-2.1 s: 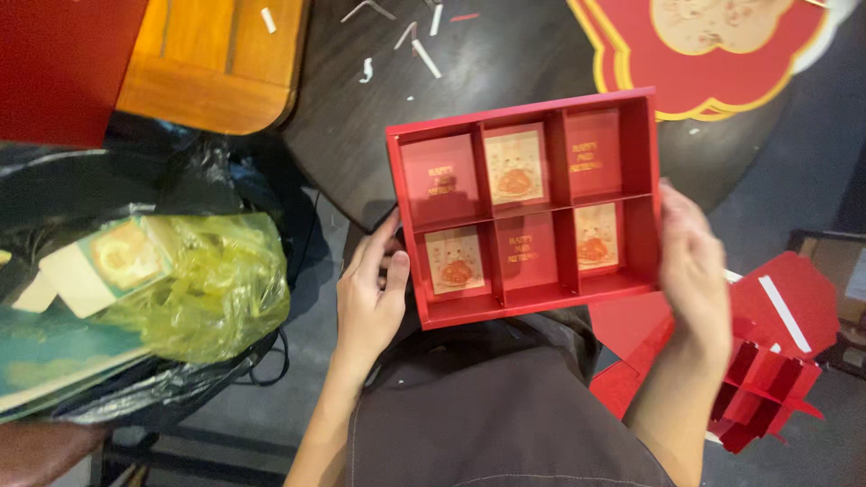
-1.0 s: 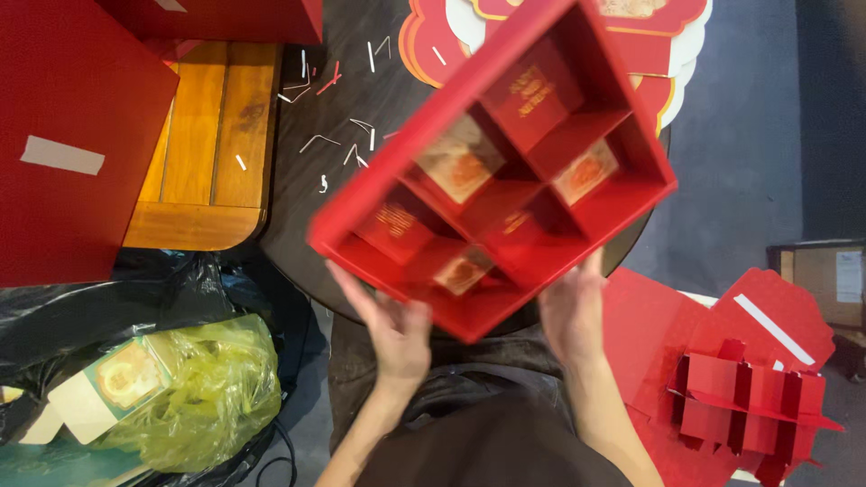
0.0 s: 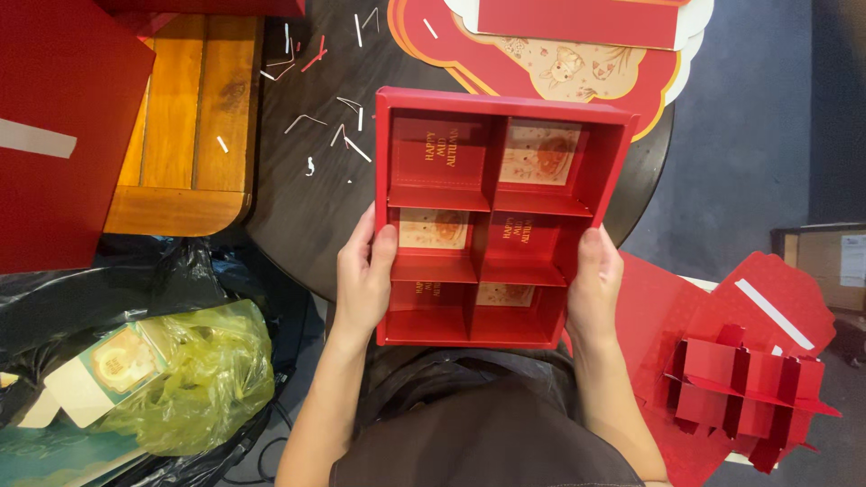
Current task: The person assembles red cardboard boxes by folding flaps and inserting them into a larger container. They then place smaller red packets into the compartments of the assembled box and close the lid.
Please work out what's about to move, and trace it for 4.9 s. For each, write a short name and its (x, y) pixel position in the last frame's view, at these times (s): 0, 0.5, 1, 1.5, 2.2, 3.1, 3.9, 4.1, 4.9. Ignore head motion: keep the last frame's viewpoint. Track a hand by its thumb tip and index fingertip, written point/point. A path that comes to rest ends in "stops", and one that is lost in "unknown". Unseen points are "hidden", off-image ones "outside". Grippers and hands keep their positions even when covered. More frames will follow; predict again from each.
red tray with six compartments: (498, 219) (496, 223) (489, 231) (427, 219) (459, 225) (431, 263) (453, 250) stops
scalloped red and white cardboard cover: (579, 19) (579, 19) (579, 19) (579, 19) outside (502, 43) (603, 97) (568, 100) (385, 335)
left hand: (392, 226)/(393, 191) (386, 231)/(360, 175) (389, 236)/(367, 180) (359, 169)/(362, 123) (435, 218)/(448, 195) (396, 278)/(413, 254) (365, 253)/(359, 219) (388, 284)/(383, 247) (67, 292)/(57, 275)
right hand: (594, 230)/(568, 205) (586, 229)/(563, 205) (583, 229)/(586, 186) (642, 127)/(622, 99) (626, 45)/outside (747, 50)/outside (646, 142)/(677, 105) (607, 129)/(622, 108) (738, 255)/(767, 225)

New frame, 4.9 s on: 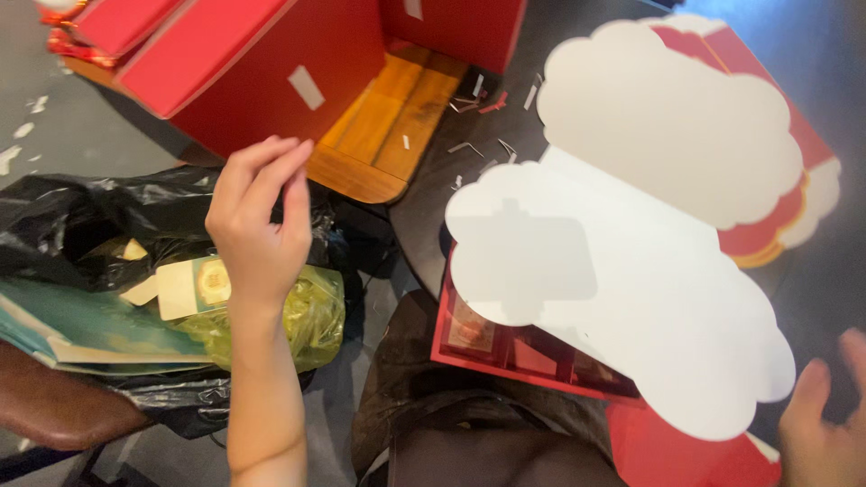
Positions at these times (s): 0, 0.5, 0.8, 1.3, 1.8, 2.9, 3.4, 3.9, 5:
red tray with six compartments: (521, 352) (502, 342) (380, 323) (167, 140) (265, 78) (615, 92) (658, 105) (705, 119) (770, 150)
red box sleeve with white tape: (447, 27) (447, 27) (447, 27) (462, 0) (640, 69) (595, 260) (587, 262) (614, 255) (653, 261)
left hand: (314, 183)/(321, 169) (445, 316)/(422, 324) (293, 360)/(272, 336) (132, 335)/(160, 288) (252, 237)/(244, 189) (488, 198)/(461, 142) (525, 206)/(486, 128) (554, 230)/(500, 120) (574, 179)/(573, 139)
right hand: (796, 376)/(827, 355) (577, 425)/(565, 383) (696, 462)/(655, 423) (491, 22)/outside (699, 84)/(747, 34) (737, 234)/(730, 145) (724, 238)/(727, 145) (836, 203)/(811, 125) outside

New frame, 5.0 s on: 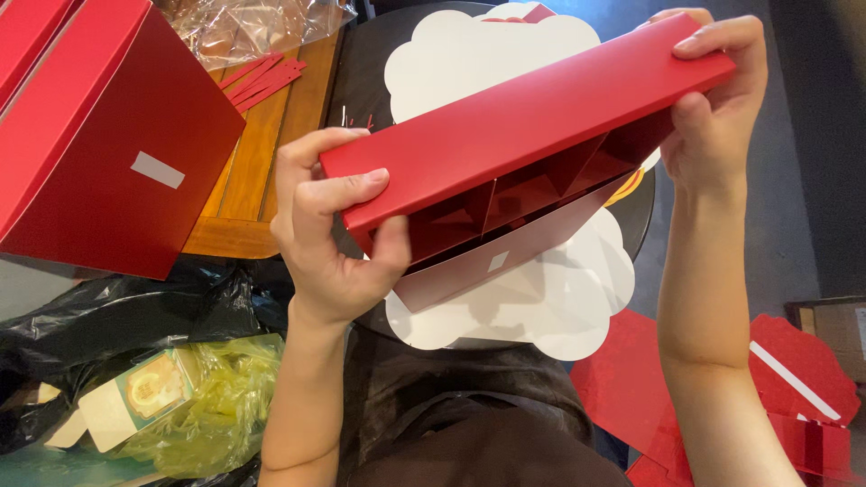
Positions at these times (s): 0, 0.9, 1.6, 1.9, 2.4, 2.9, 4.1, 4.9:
red tray with six compartments: (521, 142) (507, 156) (510, 194) (506, 199) (498, 203) (499, 208) hidden hidden
red box sleeve with white tape: (501, 257) (503, 259) (496, 252) (491, 253) (480, 247) (473, 251) (472, 200) (454, 220)
left hand: (401, 204)/(371, 174) (434, 220)/(430, 186) (432, 254)/(436, 229) (428, 260)/(430, 244) (413, 283)/(425, 251) (386, 299)/(404, 255) (464, 223)/(412, 177) (387, 255)/(394, 228)
right hand: (683, 121)/(689, 51) (617, 146)/(621, 102) (590, 193)/(597, 175) (597, 198)/(594, 184) (600, 197)/(592, 186) (637, 185)/(602, 172) (567, 175)/(626, 55) (551, 224)/(535, 203)

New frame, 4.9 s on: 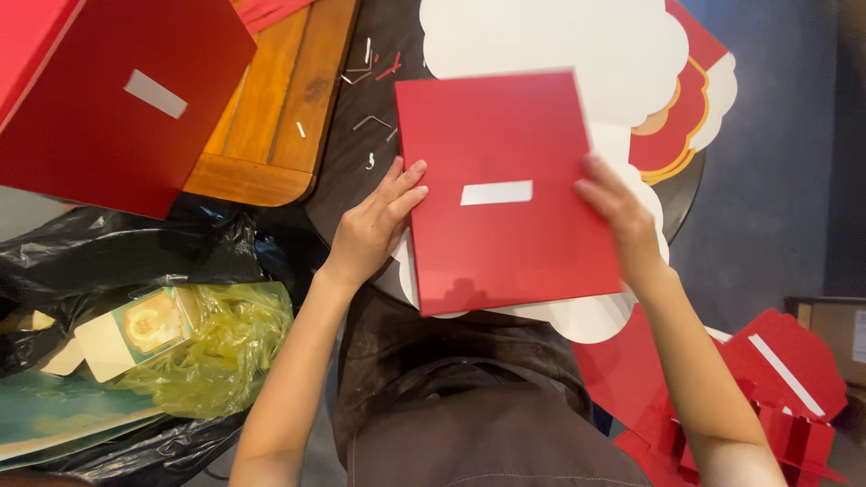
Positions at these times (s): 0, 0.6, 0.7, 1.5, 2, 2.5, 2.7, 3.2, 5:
red box sleeve with white tape: (503, 192) (505, 191) (480, 300) (480, 300) (480, 300) (480, 300) (480, 300) (480, 300) hidden
red box with white tape: (119, 92) (119, 92) (119, 92) (138, 59) (446, 178) (510, 192) (500, 200) (518, 194) (498, 188)
left hand: (411, 214)/(425, 187) (485, 198)/(478, 145) (478, 199)/(468, 148) (107, 141)/outside (342, 274)/(365, 261) (435, 275)/(453, 252) (442, 280)/(453, 252) (462, 288)/(443, 246) unknown
right hand: (591, 206)/(581, 181) (494, 212)/(495, 160) (491, 218)/(492, 165) (486, 203)/(491, 150) (537, 229)/(620, 137) (565, 297)/(585, 291) (558, 301)/(568, 300) (690, 240)/(661, 226) (605, 232)/(615, 188)

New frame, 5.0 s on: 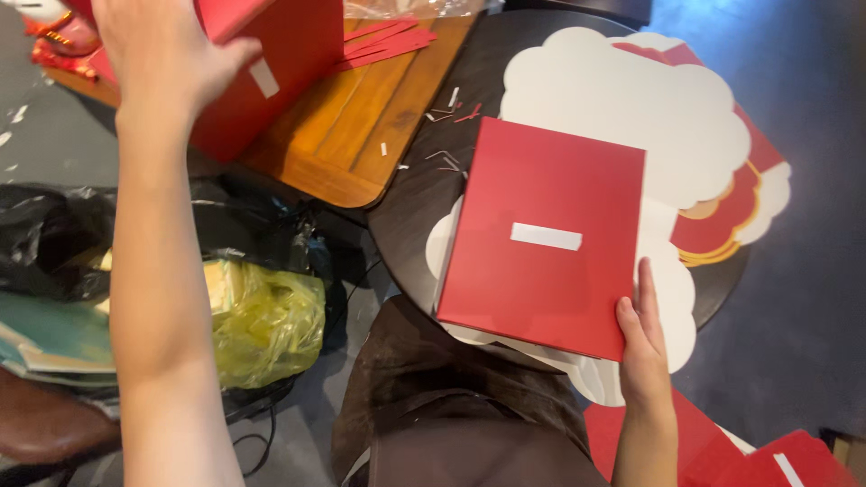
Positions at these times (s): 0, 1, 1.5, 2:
red box with white tape: (544, 237) (477, 261) (432, 277) (432, 277)
red box with white tape: hidden (563, 200) (566, 232) (565, 216)
right hand: (629, 301)/(642, 264) (678, 168)/(688, 121) (705, 203)/(681, 162) (738, 273)/(734, 246)

